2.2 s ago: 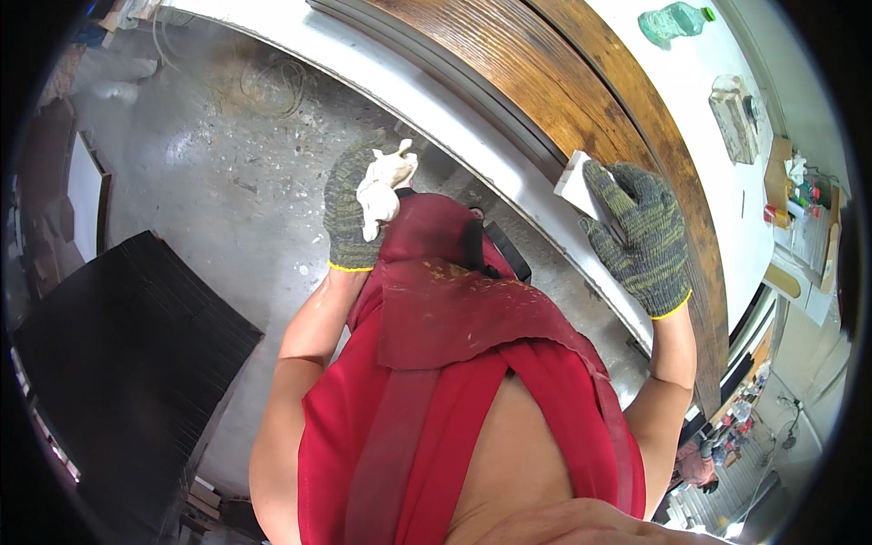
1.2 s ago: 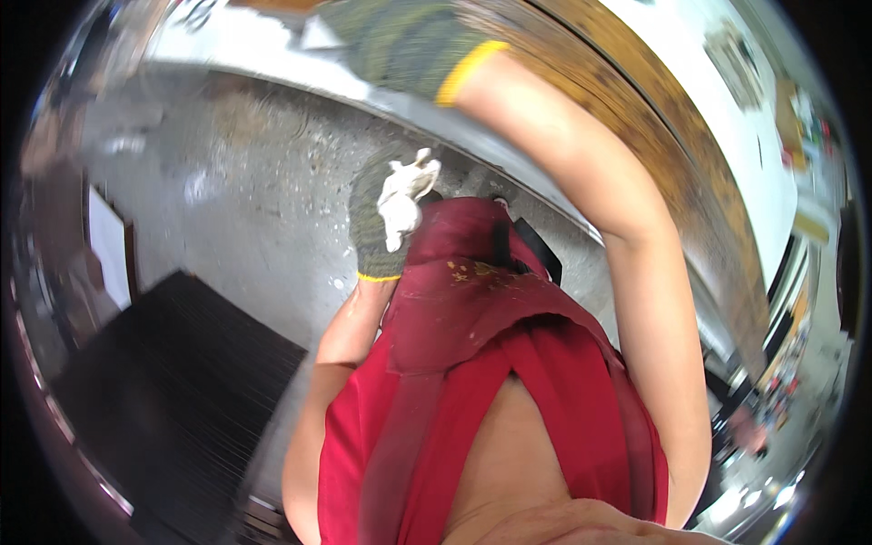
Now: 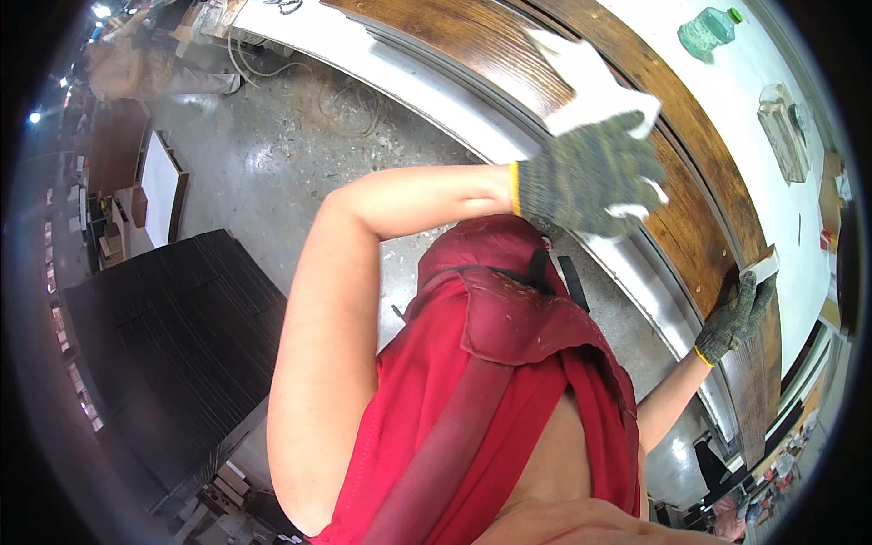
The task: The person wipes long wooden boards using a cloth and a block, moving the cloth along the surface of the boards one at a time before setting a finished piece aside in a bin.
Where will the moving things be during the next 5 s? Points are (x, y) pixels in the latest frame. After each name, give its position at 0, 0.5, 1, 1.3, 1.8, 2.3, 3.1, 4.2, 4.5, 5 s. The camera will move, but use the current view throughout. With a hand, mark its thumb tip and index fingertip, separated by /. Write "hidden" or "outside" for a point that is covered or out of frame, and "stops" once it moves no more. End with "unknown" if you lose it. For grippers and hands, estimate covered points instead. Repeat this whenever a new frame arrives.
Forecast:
white cloth rag: (597, 98) (365, 25) (521, 22) (475, 9) (425, 7) (660, 143) (546, 70) (400, 12) stops
white sanding block: (763, 267) (762, 271) (760, 262) (756, 289) (761, 280) (757, 272) (757, 280) (524, 18) (512, 11) (529, 17)
left hand: (630, 219)/(656, 203) (375, 16)/outside (586, 108)/(607, 74) (490, 11)/outside outside (688, 239)/(705, 205) (559, 126)/(597, 92) outside outside outside
right hand: (753, 277)/(765, 268) (751, 280)/(768, 272) (747, 273)/(767, 264) (748, 282)/(764, 272) (749, 287)/(763, 284) (743, 285)/(759, 278) (744, 296)/(760, 288) (546, 33)/(523, 2) (539, 28)/outside (554, 38)/(540, 3)

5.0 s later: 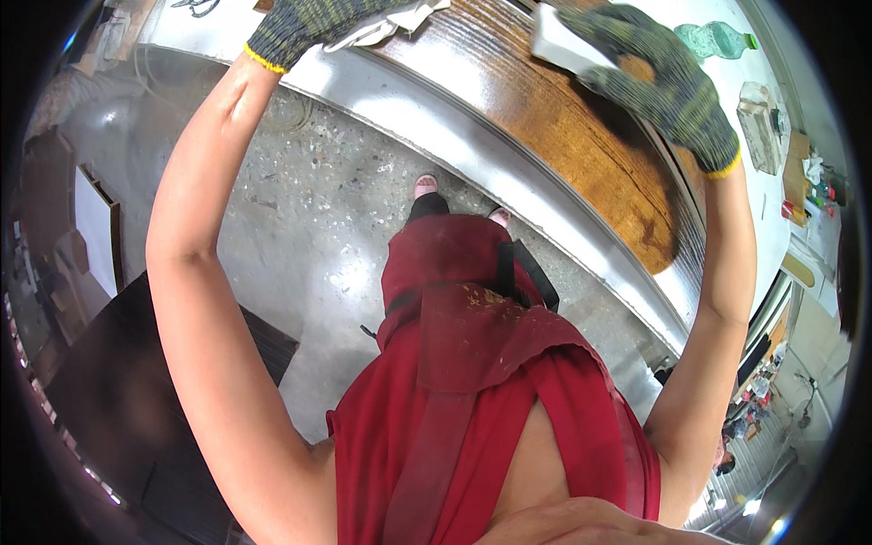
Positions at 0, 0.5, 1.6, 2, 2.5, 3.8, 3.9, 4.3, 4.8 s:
white cloth rag: (388, 23) (373, 30) (450, 64) (639, 162) (256, 42) (653, 293) (651, 290) (645, 256) (617, 216)
white sanding block: (567, 44) (523, 135) (717, 245) (744, 238) (740, 234) (738, 218) (735, 208) (678, 90) (703, 96)
left hand: outside outside (532, 38)/(533, 11) (635, 258)/(668, 249) outside (702, 225)/(709, 213) (713, 204)/(715, 192) (681, 111)/(666, 89) (671, 115)/(697, 97)
right hand: (598, 82)/(583, 26) (540, 185)/(522, 124) (699, 264)/(729, 246) (737, 249)/(749, 238) (733, 247)/(747, 233) (719, 251)/(746, 239) (713, 249)/(743, 228) (688, 260)/(698, 245) (661, 187)/(689, 168)

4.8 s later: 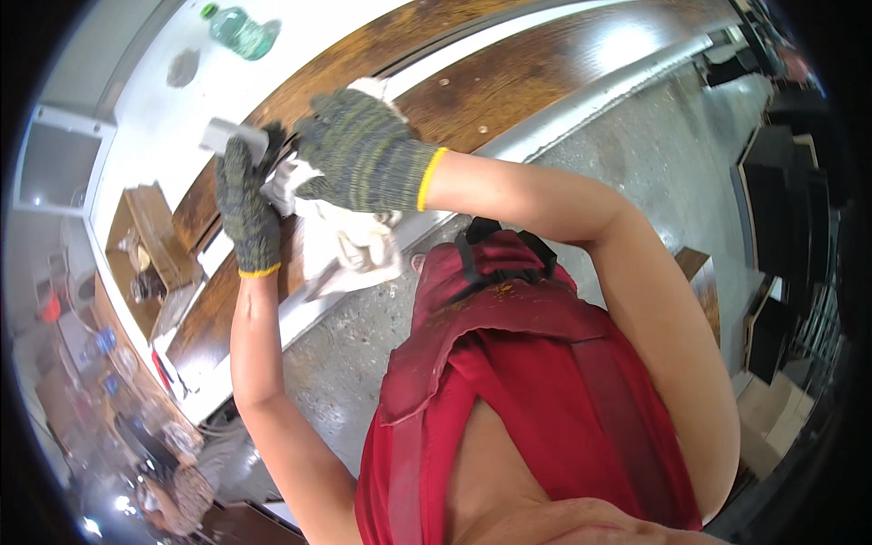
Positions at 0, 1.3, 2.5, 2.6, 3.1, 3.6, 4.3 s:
white cloth rag: (341, 234) (623, 29) (505, 56) (526, 45) (621, 3) (601, 9) outside
white sanding block: (233, 139) (267, 117) (420, 23) (423, 33) (415, 25) (387, 38) outside
left hand: (257, 171)/(237, 145) (274, 125)/(267, 110) (441, 31)/(394, 11) (434, 35)/(398, 18) (428, 37)/(414, 28) (400, 43)/(375, 36) (607, 11)/outside
right hand: (314, 188)/(311, 131) outside/(614, 1) (522, 77)/(505, 51) (545, 60)/(535, 31) (627, 14)/outside (639, 17)/(611, 8) outside

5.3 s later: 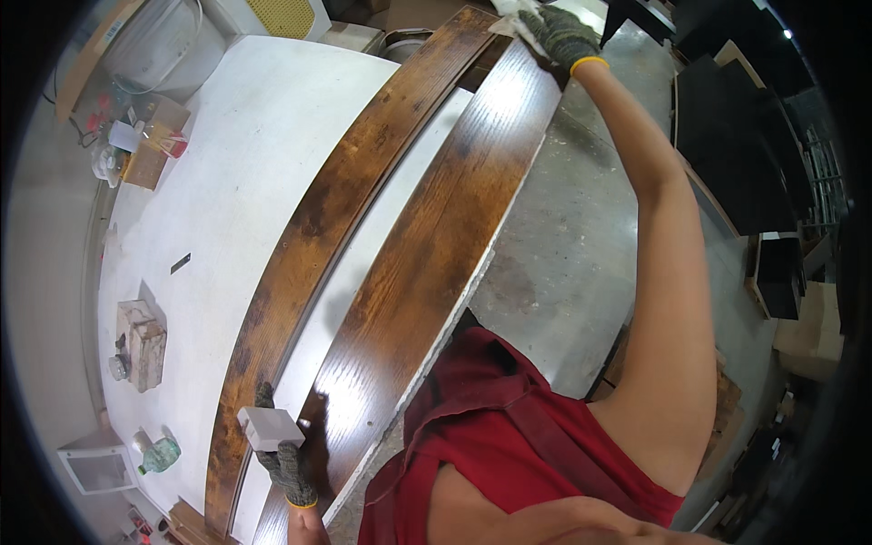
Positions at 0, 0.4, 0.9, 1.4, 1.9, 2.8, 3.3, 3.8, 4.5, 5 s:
white cloth rag: (520, 25) (532, 59) (296, 429) (474, 109) hidden hidden (314, 374) (421, 262) (344, 305) (359, 353)
white sanding block: (271, 428) (274, 423) (225, 414) (272, 412) (264, 433) (279, 425) (232, 415) (236, 468) (220, 470) (218, 475)
left hand: (284, 436)/(263, 397) (288, 438)/(268, 392) (258, 440)/(237, 406) (268, 421)/(283, 396) (286, 428)/(276, 410) (288, 427)/(290, 406) (242, 432)/(238, 386) (241, 479)/(240, 444) (227, 484)/(221, 461) (228, 488)/(219, 464)
right hand: (521, 15)/(536, 19) (520, 29)/(534, 25) (316, 443)/(299, 417) (482, 136)/(491, 108) (586, 21)/(596, 26) (542, 20)/(555, 21) (356, 409)/(328, 380) (431, 251)/(425, 221) (353, 320)/(338, 296) (412, 299)/(379, 295)

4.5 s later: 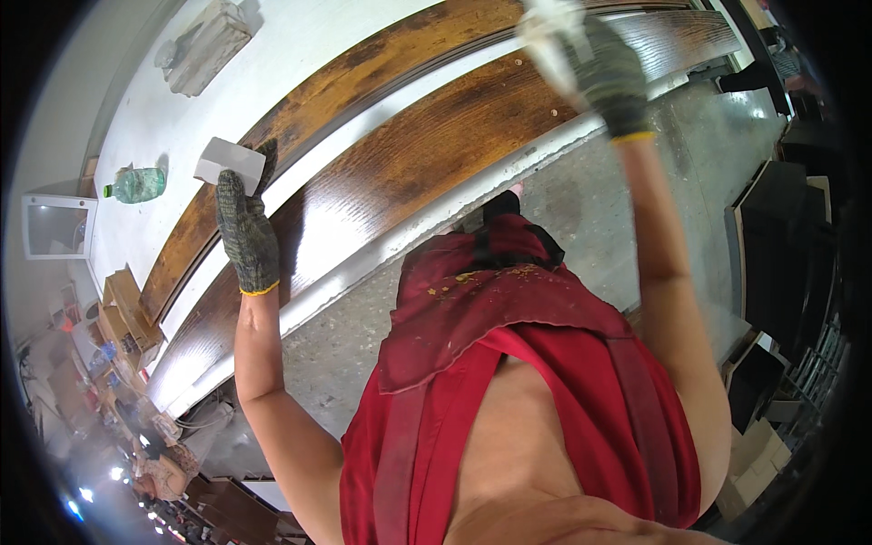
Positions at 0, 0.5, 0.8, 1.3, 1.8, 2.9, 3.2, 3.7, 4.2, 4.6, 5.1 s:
white cloth rag: (548, 38) (502, 103) (594, 26) (382, 276) (548, 180) (500, 237) (530, 205) (488, 166) (494, 167) (522, 172) (591, 211)
white sanding block: (229, 165) (223, 168) (236, 161) (218, 182) (454, 86) (453, 142) (515, 110) (469, 78) (476, 79) (502, 85) (567, 133)
long brown wooden board: (456, 129) (456, 129) (456, 129) (456, 129) (456, 129) (456, 129) (476, 82) (456, 70) (447, 72) (443, 70) (423, 103)
left hand: (229, 179)/(233, 163) (228, 182)/(230, 164) (238, 179)/(240, 163) (256, 175)/(255, 155) (483, 144)/(462, 88) (466, 185)/(430, 125) (437, 198)/(421, 97) (395, 193)/(390, 91) (343, 230)/(320, 125) (329, 201)/(314, 162) (343, 241)/(366, 188)
right hand: (547, 54)/(547, 30) (587, 81)/(570, 57) (626, 51)/(612, 26) (450, 233)/(418, 191) (566, 113)/(540, 81) (473, 191)/(477, 105) (530, 159)/(526, 90) (480, 119)/(486, 67) (490, 119)/(488, 65) (521, 131)/(504, 66) (597, 195)/(557, 94)

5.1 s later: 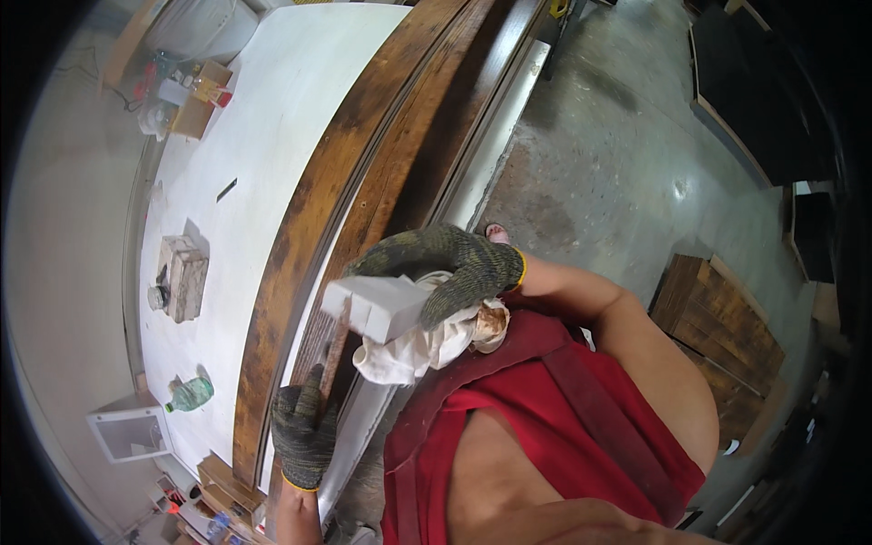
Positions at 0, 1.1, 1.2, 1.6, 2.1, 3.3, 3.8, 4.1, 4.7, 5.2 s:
white cloth rag: (429, 346) (418, 326) (423, 318) (477, 282) (462, 279) outside (520, 3) (436, 121) (322, 334) (303, 436)
white sanding block: (375, 305) (362, 272) (378, 246) (426, 207) (409, 211) hidden hidden (374, 72) (290, 222) (314, 185)
long brown wooden board: (357, 245) (391, 266) (423, 243) (434, 223) stops
left hand: (330, 409)/(320, 374) (354, 404)/(364, 352) (367, 387)/(377, 336) (389, 375)/(340, 323) (369, 368)/(328, 317) (359, 410)/(296, 364) (362, 405)/(300, 360) (365, 386)/(305, 342) (365, 341)/(307, 312) (315, 428)/(295, 426)
right hand: (425, 333)/(358, 274) (403, 298)/(371, 243) (414, 277)/(381, 230) (425, 251)/(393, 212) (420, 248)/(393, 204) outside outside (387, 87)/(372, 44) (312, 238)/(300, 229) (340, 201)/(323, 189)

